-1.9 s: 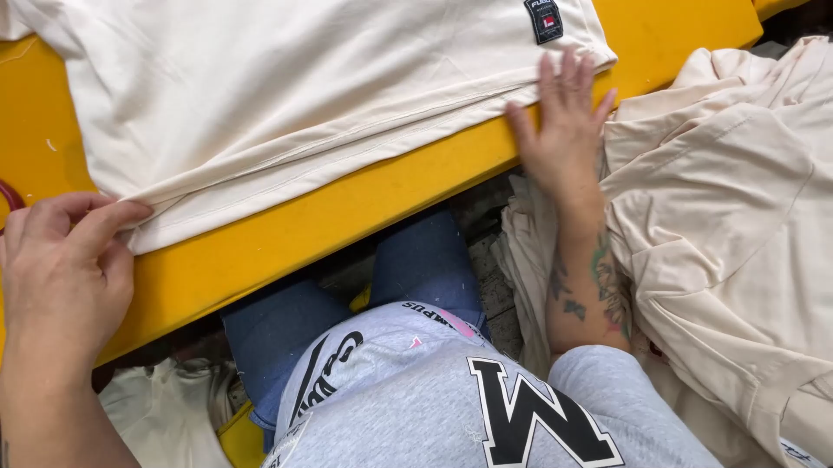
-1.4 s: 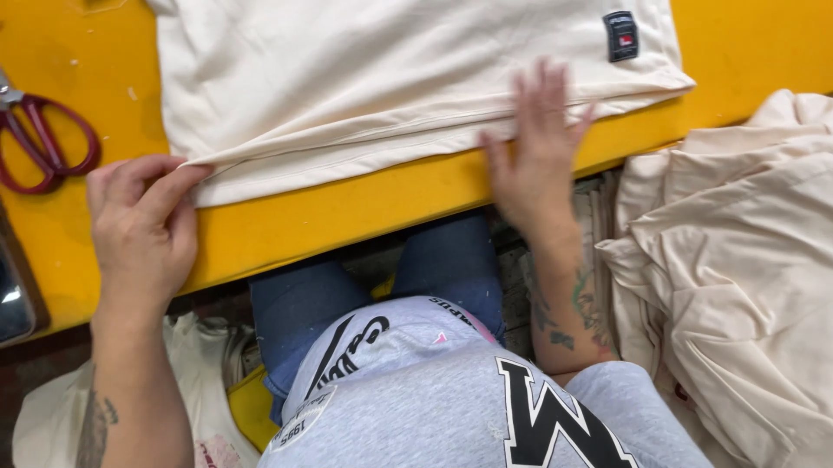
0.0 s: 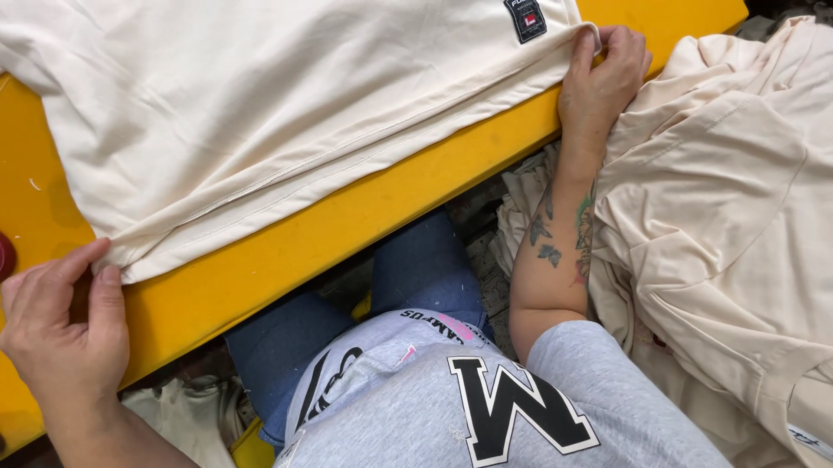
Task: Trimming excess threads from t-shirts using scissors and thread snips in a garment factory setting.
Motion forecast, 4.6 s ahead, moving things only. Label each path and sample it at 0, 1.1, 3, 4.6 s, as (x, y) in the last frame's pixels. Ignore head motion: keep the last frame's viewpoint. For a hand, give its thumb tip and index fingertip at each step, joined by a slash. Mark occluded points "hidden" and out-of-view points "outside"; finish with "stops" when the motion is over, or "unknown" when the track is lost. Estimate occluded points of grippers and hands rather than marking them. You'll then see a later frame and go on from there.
cream FUBU t-shirt: (306, 97) (297, 102) (339, 235) (243, 164)
left hand: (107, 260)/(100, 243) (91, 266)/(78, 243) outside outside
right hand: (590, 27)/(596, 46) (608, 13)/(604, 57) (724, 155)/(719, 118) (571, 142)/(583, 101)

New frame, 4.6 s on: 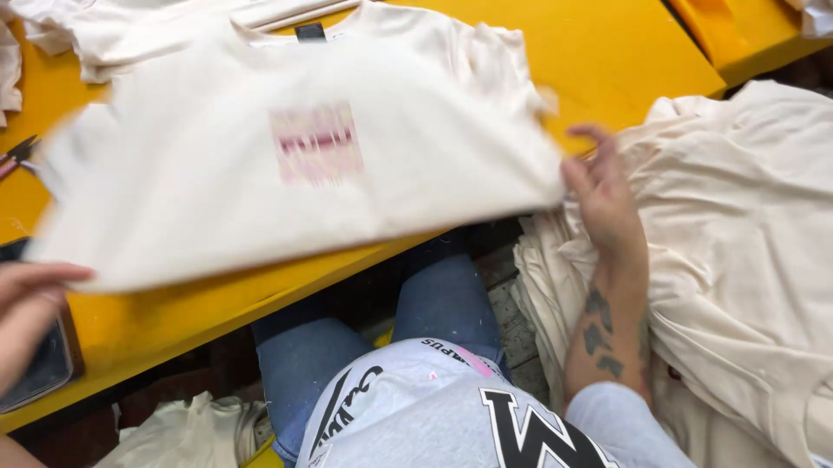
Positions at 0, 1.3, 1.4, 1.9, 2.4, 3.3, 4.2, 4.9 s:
cream FUBU t-shirt: (312, 162) (343, 177) (343, 174) (344, 162) (366, 163) (359, 169) (357, 165) (350, 163)
left hand: (56, 290)/(82, 277) (254, 63)/(258, 58) (254, 63)/(257, 59) (296, 56)/(303, 48) (397, 44)/(392, 51) (375, 91)/(379, 91) (393, 263)/(386, 286) (110, 162)/(89, 158)
right hand: (565, 164)/(573, 133) (425, 43)/(424, 52) (430, 38)/(427, 52) (415, 45)/(415, 61) (415, 49)/(412, 59) (411, 58)/(410, 65) (414, 62)/(417, 63) (314, 113)/(300, 84)

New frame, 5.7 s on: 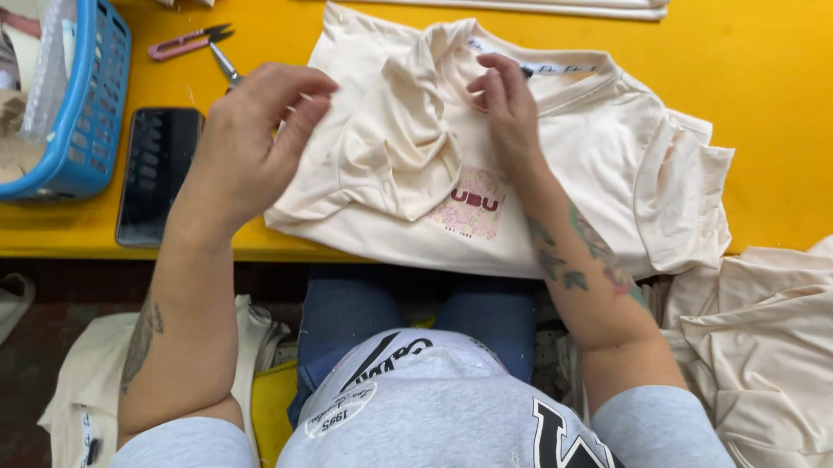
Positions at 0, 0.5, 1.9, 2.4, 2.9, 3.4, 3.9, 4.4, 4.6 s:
cream FUBU t-shirt: (482, 162) (489, 160) (498, 157) (494, 158) (501, 152) (505, 155) (503, 157) (511, 152) (512, 148)
pink thread snips: (189, 43) (189, 43) (189, 43) (189, 43) (189, 43) (189, 43) (189, 43) (213, 43) (212, 37)
left hand: (324, 101)/(331, 90) (393, 166)/(389, 141) (372, 165)/(372, 164) (299, 159)/(300, 149) (292, 146)/(287, 126) (295, 151)/(290, 127) (287, 152)/(266, 123) (203, 51)/(187, 34) (215, 55)/(194, 42)
right hand: (489, 73)/(479, 62) (433, 164)/(447, 115) (460, 318)/(460, 288) (447, 164)/(458, 166) (462, 104)/(438, 98) (429, 140)/(423, 130) (345, 149)/(340, 144) (351, 165)/(346, 141) (352, 163)/(345, 140)

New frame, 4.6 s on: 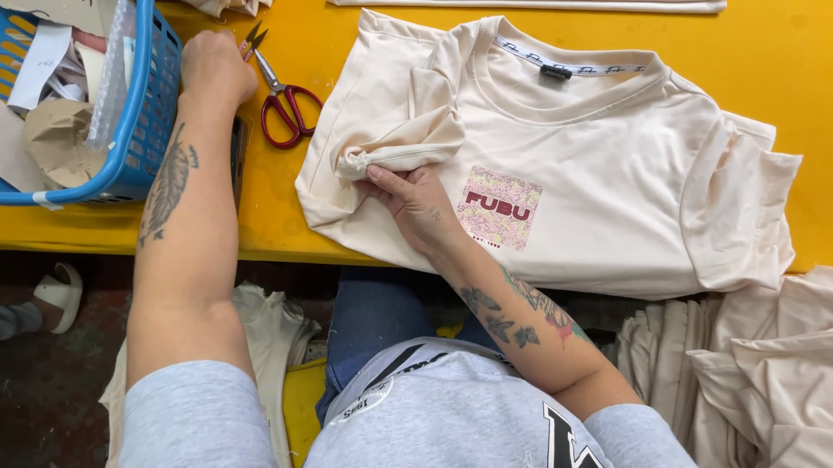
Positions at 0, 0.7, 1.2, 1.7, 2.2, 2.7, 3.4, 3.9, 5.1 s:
pink thread snips: (247, 47) (321, 175) (332, 172) (341, 180) (339, 210) (336, 193) (341, 190) (345, 192) (348, 188)
left hand: (249, 65)/(230, 53) (327, 182)/(344, 156) (322, 174)/(348, 157) (327, 185)/(349, 164) (353, 189)/(359, 179) (343, 201)/(343, 169) (336, 196)/(345, 173) (340, 198)/(349, 174) (345, 196)/(364, 167)
right hand: (370, 171)/(365, 147) (363, 171)/(362, 154) (364, 173)/(363, 156) (361, 180)/(367, 165) (360, 186)/(370, 168) (360, 188)/(367, 169) (360, 186)/(367, 167) (363, 186)/(368, 169) (380, 186)/(400, 155)

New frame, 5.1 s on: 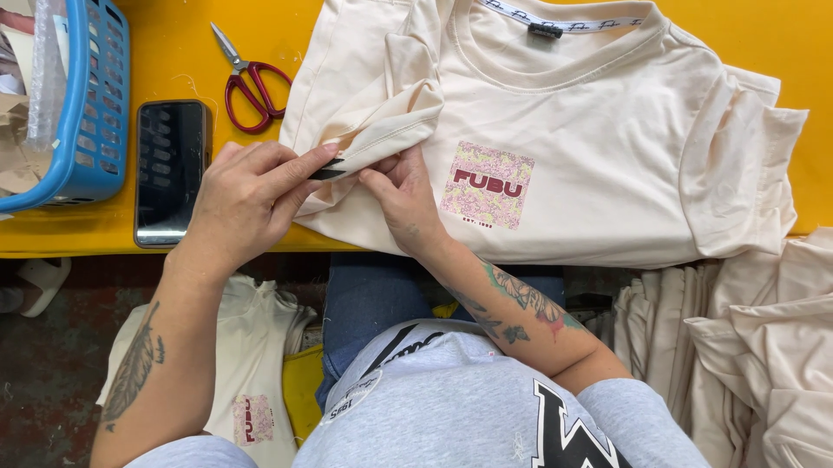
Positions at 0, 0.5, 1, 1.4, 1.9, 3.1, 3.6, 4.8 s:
cream FUBU t-shirt: (527, 133) (527, 132) (526, 131) (523, 138) (480, 148) (488, 147) (494, 150) (496, 142)
pink thread snips: (321, 172) (325, 174) (328, 175) (330, 168) (303, 153) (556, 227) (597, 215) (628, 212)
left hand: (320, 180)/(337, 148) (321, 180)/(340, 152) (318, 176)/(336, 161) (344, 192)/(349, 146) (331, 140)/(333, 126) (564, 231)/(565, 213) (594, 229)/(616, 200) (625, 215)/(646, 195)
right hand: (358, 166)/(377, 131) (360, 163)/(371, 140) (355, 162)/(365, 139) (354, 167)/(360, 126) (742, 196)/(774, 199) (716, 213)/(694, 200) (642, 216)/(684, 200) (642, 219)/(688, 204)

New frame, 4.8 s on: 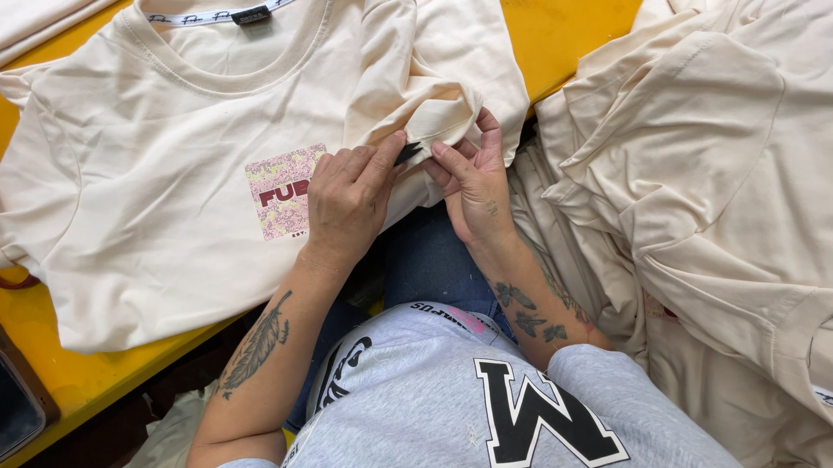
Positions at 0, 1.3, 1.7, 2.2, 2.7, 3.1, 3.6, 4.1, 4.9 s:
cream FUBU t-shirt: (267, 156) (284, 158) (278, 152) (269, 162) (291, 156) (285, 149) (289, 151) (280, 160) (277, 170)
pink thread snips: (404, 155) (130, 31) (72, 34) hidden hidden hidden (10, 112) (25, 110) (9, 113)
left hand: (404, 159)/(405, 132) (137, 44)/(125, 35) (107, 36)/(105, 47) (75, 120)/(80, 123) (119, 68)/(121, 61) (10, 86)/outside (22, 122)/(39, 114) (35, 113)/(17, 86) (38, 101)/(23, 124)
right hand: (439, 145)/(470, 108) outside outside outside outside outside outside outside (492, 16)/outside

